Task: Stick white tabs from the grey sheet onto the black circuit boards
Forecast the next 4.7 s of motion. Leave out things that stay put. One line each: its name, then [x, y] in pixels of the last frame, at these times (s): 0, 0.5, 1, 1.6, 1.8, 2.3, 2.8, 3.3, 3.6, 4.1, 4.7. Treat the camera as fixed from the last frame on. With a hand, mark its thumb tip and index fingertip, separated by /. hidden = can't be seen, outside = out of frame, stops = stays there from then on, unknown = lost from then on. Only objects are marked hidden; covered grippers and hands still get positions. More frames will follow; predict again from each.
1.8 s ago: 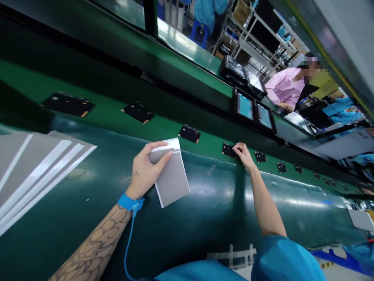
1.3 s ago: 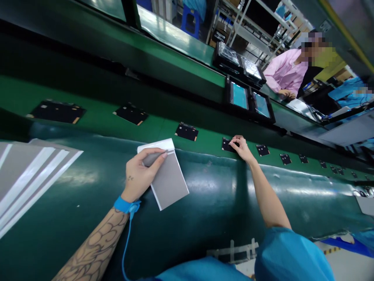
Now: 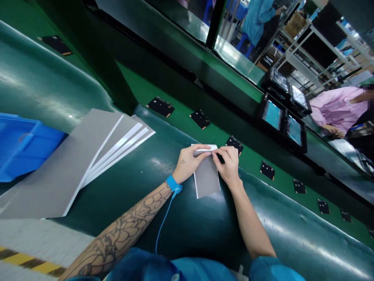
right hand: [214, 154]/[212, 153] [245, 146]/[243, 147] [248, 146]/[246, 149] [236, 153]/[235, 150] [213, 155]/[210, 153] [211, 154]/[210, 154] [258, 152]/[256, 153] [254, 155]/[254, 157] [257, 153]/[258, 153] [211, 154]/[209, 152] [222, 148]/[221, 149]

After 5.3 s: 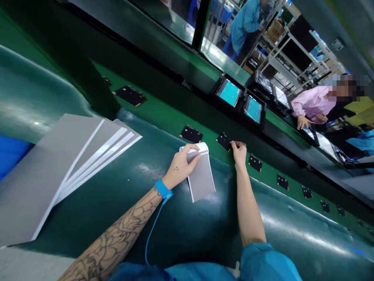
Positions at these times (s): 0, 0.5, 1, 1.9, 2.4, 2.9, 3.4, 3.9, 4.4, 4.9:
right hand: [233, 141]/[232, 143] [241, 143]/[243, 142] [203, 155]/[201, 151] [239, 144]/[238, 146] [240, 146]/[239, 148] [246, 145]/[245, 145] [202, 156]/[200, 154] [229, 146]/[227, 147] [229, 148]/[229, 150] [237, 148]/[237, 147]

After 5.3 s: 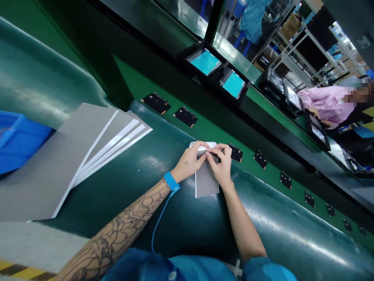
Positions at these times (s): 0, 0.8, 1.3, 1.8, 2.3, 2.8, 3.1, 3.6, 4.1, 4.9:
left hand: [205, 154]/[207, 148] [205, 152]/[203, 146] [204, 152]/[203, 147] [207, 153]/[206, 147] [203, 152]/[204, 145] [203, 151]/[203, 145] [202, 151]/[202, 144] stops
right hand: [208, 153]/[207, 151] [240, 152]/[240, 153] [244, 153]/[246, 154] [220, 152]/[219, 149] [205, 150]/[204, 148] [214, 143]/[214, 144] [212, 141]/[220, 125] [220, 129]/[221, 132] [222, 132]/[223, 134] [231, 131]/[231, 134]

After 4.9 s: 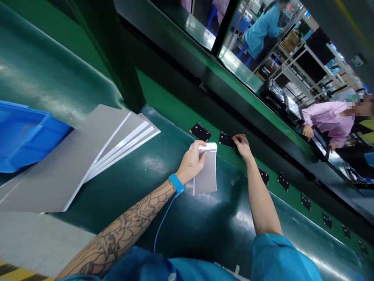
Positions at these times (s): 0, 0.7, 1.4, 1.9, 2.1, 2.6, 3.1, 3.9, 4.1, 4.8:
right hand: [234, 136]/[233, 139] [241, 136]/[244, 137] [205, 152]/[204, 150] [204, 153]/[204, 153] [219, 145]/[218, 146] [243, 146]/[242, 148] [243, 149]/[246, 151] [205, 155]/[203, 150] [204, 154]/[203, 153] [204, 153]/[203, 154]

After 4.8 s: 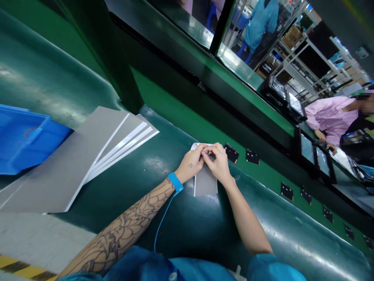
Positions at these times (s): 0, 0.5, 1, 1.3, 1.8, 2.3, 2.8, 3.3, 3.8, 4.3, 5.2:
grey adhesive tab sheet with white backing: [205, 170] [204, 170] [202, 170] [202, 170] [202, 170] [202, 171] [201, 170] [206, 172] [204, 175] [203, 175] [235, 184]
left hand: [204, 155]/[209, 150] [202, 155]/[208, 146] [202, 156]/[209, 147] [202, 156]/[209, 147] [202, 156]/[209, 147] [202, 156]/[209, 147] [202, 154]/[208, 146] [207, 155]/[205, 150] [207, 159]/[203, 154] [207, 159]/[203, 155] [239, 170]/[237, 165]
right hand: [203, 153]/[203, 153] [203, 153]/[202, 153] [204, 154]/[201, 154] [204, 154]/[203, 152] [203, 154]/[201, 155] [204, 154]/[201, 154] [203, 154]/[202, 155] [262, 165]/[259, 167] [255, 167]/[253, 168] [255, 168]/[254, 169] [247, 173]/[245, 168]

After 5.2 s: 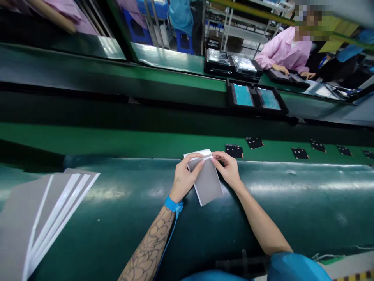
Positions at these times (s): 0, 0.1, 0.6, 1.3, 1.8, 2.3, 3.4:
right hand: [212, 160]/[210, 156] [211, 161]/[209, 157] [211, 165]/[209, 163] [212, 164]/[208, 163] [212, 163]/[211, 163] [212, 163]/[210, 164] [256, 149]/[256, 150]

